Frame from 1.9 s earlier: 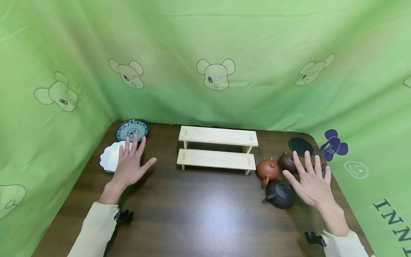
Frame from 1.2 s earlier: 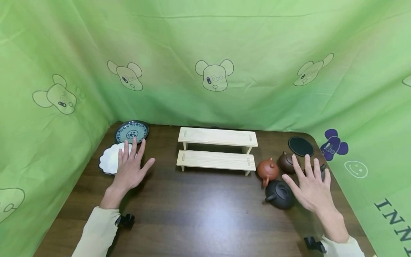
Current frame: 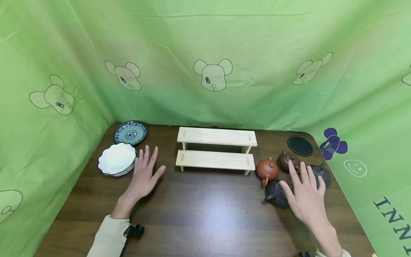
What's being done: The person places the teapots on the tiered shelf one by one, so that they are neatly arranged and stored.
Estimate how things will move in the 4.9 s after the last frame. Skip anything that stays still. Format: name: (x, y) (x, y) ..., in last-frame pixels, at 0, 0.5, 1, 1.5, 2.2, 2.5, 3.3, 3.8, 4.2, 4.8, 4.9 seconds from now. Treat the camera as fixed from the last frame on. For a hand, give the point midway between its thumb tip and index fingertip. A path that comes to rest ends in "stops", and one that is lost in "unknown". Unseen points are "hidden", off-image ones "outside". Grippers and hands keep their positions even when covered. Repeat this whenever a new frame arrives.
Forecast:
black flat-lidded clay teapot: (278, 193) (278, 193) (278, 193) (278, 193) (278, 193) (278, 193) (280, 193) (281, 193) (284, 193) (289, 186) (288, 183)
left hand: (161, 157) (171, 157) (174, 156) (182, 157) stops
right hand: (291, 171) (294, 183) (290, 193) (287, 198) (274, 202) (274, 203) (273, 200) (277, 200) (280, 202) (283, 200) (281, 198)

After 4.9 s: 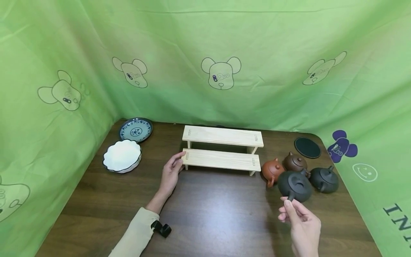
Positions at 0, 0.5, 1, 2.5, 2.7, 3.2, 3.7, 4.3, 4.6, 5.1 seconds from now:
black flat-lidded clay teapot: (295, 186) (273, 168) (252, 153) (212, 134) (209, 133) (206, 132) stops
right hand: (287, 200) (272, 185) (253, 172) (211, 149) (208, 147) (204, 145) (202, 141) (203, 140) (205, 141) (209, 144)

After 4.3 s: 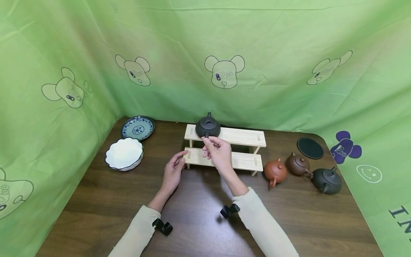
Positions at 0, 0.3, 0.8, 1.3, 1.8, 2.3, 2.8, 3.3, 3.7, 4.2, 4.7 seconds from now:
right hand: (205, 139) (207, 140) (211, 143) (220, 147) (235, 151) (249, 160) (267, 170) (278, 184) (283, 188) (277, 188) (274, 185)

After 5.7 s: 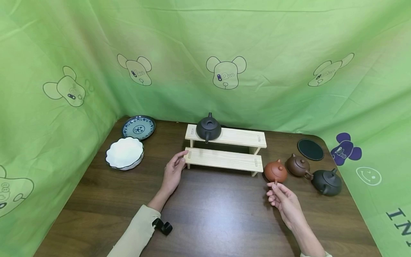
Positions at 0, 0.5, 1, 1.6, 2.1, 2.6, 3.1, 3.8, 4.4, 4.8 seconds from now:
red-orange clay teapot: (275, 172) (277, 173) (281, 172) (282, 168) (265, 167) (254, 164) (250, 156) (252, 142) (253, 136) (252, 134)
right hand: (274, 186) (277, 187) (280, 187) (281, 188) (266, 189) (256, 185) (252, 176) (254, 159) (254, 151) (253, 148)

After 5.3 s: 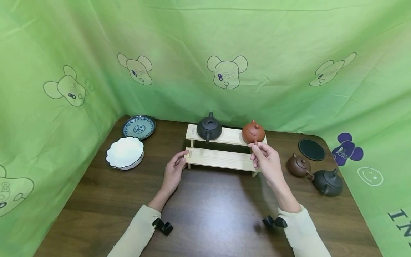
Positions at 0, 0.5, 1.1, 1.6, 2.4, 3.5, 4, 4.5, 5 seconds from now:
right hand: (254, 147) (257, 148) (265, 153) (276, 160) (293, 176) (323, 186) (333, 190) (336, 194) (327, 193)

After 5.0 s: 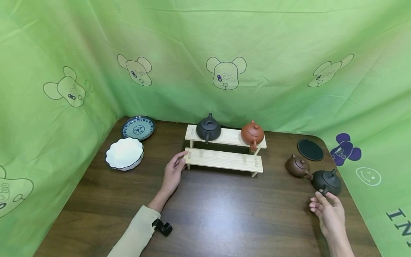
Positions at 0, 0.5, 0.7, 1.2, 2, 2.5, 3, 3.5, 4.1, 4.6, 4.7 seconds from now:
dark grey round clay teapot: (327, 183) (327, 183) (327, 183) (327, 183) (327, 183) (326, 184) (334, 182) (323, 178) (299, 177) (279, 178) (276, 178)
right hand: (326, 193) (322, 189) (323, 188) (326, 188) (329, 192) (330, 194) (336, 194) (326, 196) (305, 199) (288, 201) (285, 201)

